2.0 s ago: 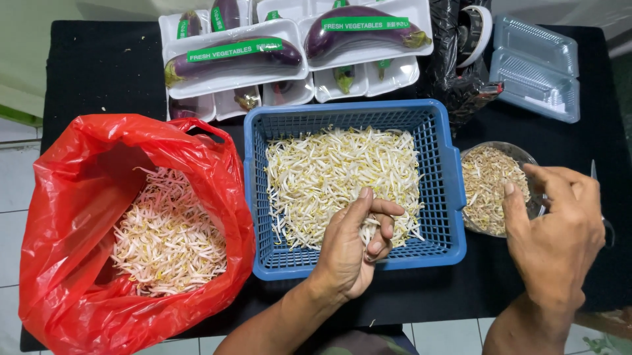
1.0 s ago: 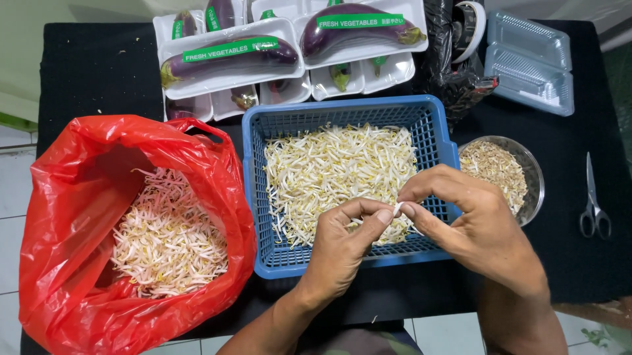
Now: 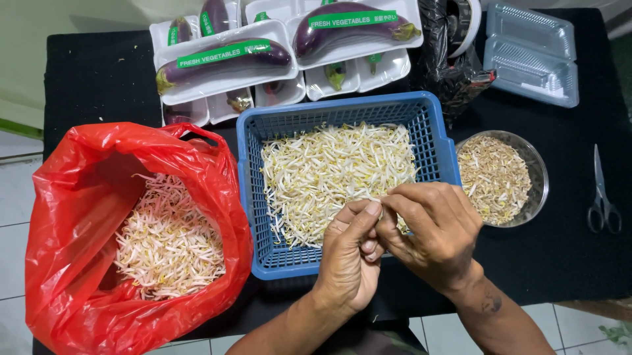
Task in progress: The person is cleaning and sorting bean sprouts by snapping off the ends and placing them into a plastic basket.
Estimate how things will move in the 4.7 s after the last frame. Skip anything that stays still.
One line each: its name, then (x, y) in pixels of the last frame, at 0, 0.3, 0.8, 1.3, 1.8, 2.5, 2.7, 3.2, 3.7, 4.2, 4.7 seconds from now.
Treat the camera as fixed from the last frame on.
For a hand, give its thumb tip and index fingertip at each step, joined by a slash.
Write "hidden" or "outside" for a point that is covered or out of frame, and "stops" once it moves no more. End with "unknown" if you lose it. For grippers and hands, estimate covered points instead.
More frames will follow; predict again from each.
handful of bean sprouts: hidden hidden (369, 228) (373, 235) (365, 225) (366, 228) (367, 229) (369, 238) (381, 238) (378, 239) (374, 236)
left hand: (374, 207)/(373, 210) (370, 200)/(380, 206) (332, 183)/(399, 174) (342, 189)/(404, 180) (396, 211)/(397, 210) (403, 217)/(409, 222) (401, 216)/(408, 218) (353, 191)/(401, 207) (347, 185)/(413, 181) (352, 188)/(414, 188) (364, 190)/(414, 188)
right hand: (377, 205)/(385, 199) (402, 199)/(405, 200) (503, 188)/(502, 183) (390, 221)/(393, 212) (410, 217)/(414, 213) (414, 226)/(413, 214) (415, 221)/(417, 218) (490, 198)/(488, 220) (409, 237)/(402, 212) (395, 244)/(386, 218) (395, 245)/(402, 233)

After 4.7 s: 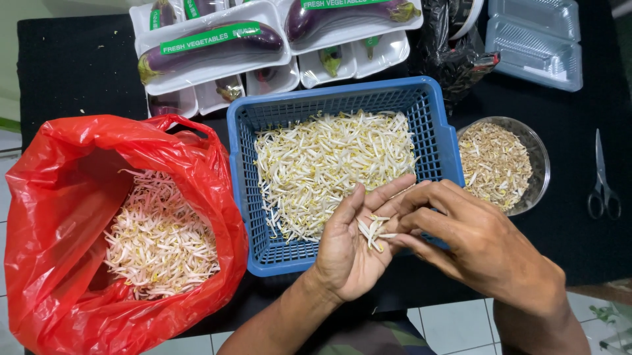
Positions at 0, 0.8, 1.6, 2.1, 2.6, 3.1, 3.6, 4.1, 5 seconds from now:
single bean sprout: (387, 236) (395, 209) hidden hidden hidden hidden hidden hidden hidden
single bean sprout: hidden hidden hidden (416, 215) (392, 206) (388, 204) hidden hidden hidden
left hand: (361, 184)/(413, 180) (404, 214)/(402, 205) (333, 177)/(411, 171) (368, 194)/(406, 191) (402, 214)/(401, 202) (401, 212)/(400, 205) (330, 174)/(402, 165) (344, 181)/(409, 171) (414, 221)/(412, 208)
right hand: (394, 241)/(401, 229) (411, 204)/(414, 204) (411, 244)/(399, 231) (414, 224)/(407, 213) (408, 212)/(414, 205) (405, 209)/(414, 209) (512, 185)/(511, 171) (399, 236)/(396, 222) (416, 214)/(420, 211)

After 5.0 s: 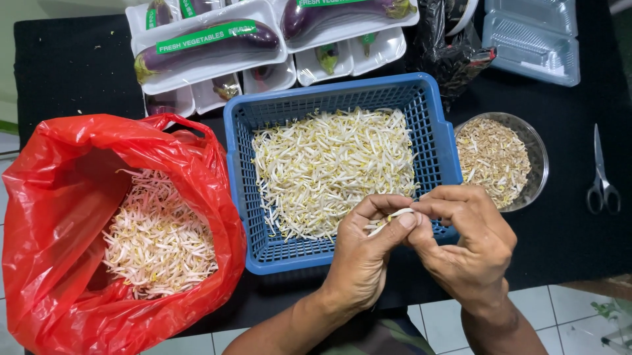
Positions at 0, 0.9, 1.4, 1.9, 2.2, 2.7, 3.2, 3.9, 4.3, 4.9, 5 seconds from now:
handful of bean sprouts: (374, 227) (380, 225) (375, 230) (373, 227) (378, 227) (387, 227) (384, 235) (375, 224) stops
single bean sprout: hidden hidden (396, 218) (392, 205) (387, 198) hidden hidden hidden hidden hidden hidden
left hand: (412, 218)/(409, 205) (342, 179)/(415, 175) (371, 200)/(408, 182) (407, 213)/(406, 210) (391, 202)/(397, 206) (343, 178)/(422, 177) (347, 179)/(421, 176) (407, 206)/(413, 207) (394, 201)/(402, 190) (369, 187)/(399, 195) (343, 179)/(406, 181)
right hand: (412, 210)/(417, 207) (455, 205)/(458, 192) (413, 226)/(416, 216) (408, 210)/(418, 207) (429, 203)/(430, 204) (440, 211)/(442, 199) (394, 225)/(393, 215) (419, 203)/(421, 203) (418, 202)/(419, 201) (460, 194)/(454, 205) (482, 179)/(481, 191)

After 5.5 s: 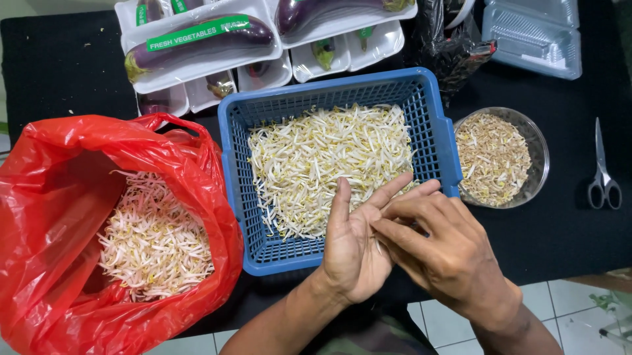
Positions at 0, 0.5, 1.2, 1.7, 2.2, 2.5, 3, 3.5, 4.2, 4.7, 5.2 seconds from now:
handful of bean sprouts: (378, 240) (371, 241) (374, 219) (378, 226) (378, 226) (372, 240) (372, 223) (377, 225) (384, 228) hidden hidden
left hand: (342, 178)/(416, 177) (391, 205)/(410, 192) (407, 203)/(408, 198) (331, 173)/(409, 165) (336, 176)/(404, 166) (388, 205)/(410, 198) (416, 215)/(409, 206) (398, 196)/(399, 197) (342, 172)/(414, 163) (384, 198)/(408, 189) (407, 205)/(408, 197)
right hand: (381, 237)/(375, 221) (412, 209)/(415, 199) (416, 198)/(418, 195) (508, 176)/(508, 157) (388, 233)/(388, 222) (417, 219)/(415, 208) (411, 212)/(415, 202) (430, 201)/(425, 208) (401, 233)/(393, 219) (407, 212)/(411, 199) (414, 200)/(420, 199)

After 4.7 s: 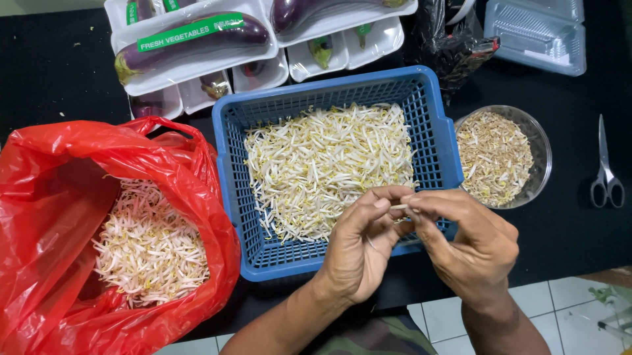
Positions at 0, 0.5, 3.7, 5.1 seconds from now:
left hand: (384, 201)/(408, 192) (408, 209)/(408, 200) (105, 214)/(107, 210) (326, 195)/(326, 187)
right hand: (408, 217)/(412, 203) (415, 205)/(421, 203) (441, 149)/(432, 105) (324, 201)/(325, 193)

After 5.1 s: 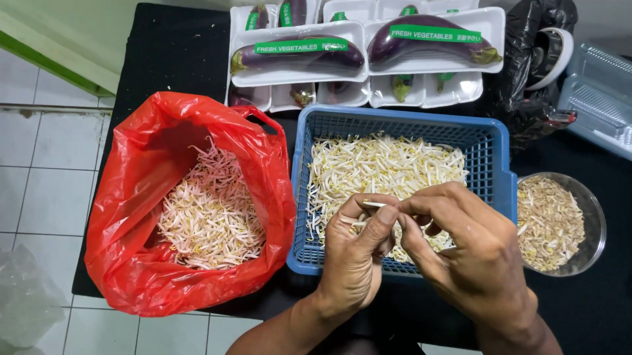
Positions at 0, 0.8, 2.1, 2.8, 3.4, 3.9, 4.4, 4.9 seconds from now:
handful of bean sprouts: hidden (394, 238) (409, 244) (426, 252) (421, 259) (415, 243) (424, 249) (434, 255)
left hand: (394, 212)/(393, 205) (385, 199)/(439, 201) (443, 238)/(442, 233) (397, 197)/(471, 212) (416, 215)/(467, 232) (448, 244)/(450, 235) (450, 234)/(452, 238) (411, 202)/(479, 218)
right hand: (399, 216)/(402, 209) (563, 231)/(565, 230) (449, 235)/(456, 235) (528, 241)/(530, 229) (459, 256)/(448, 243) (462, 237)/(468, 231) (473, 236)/(475, 243) (504, 253)/(511, 235)

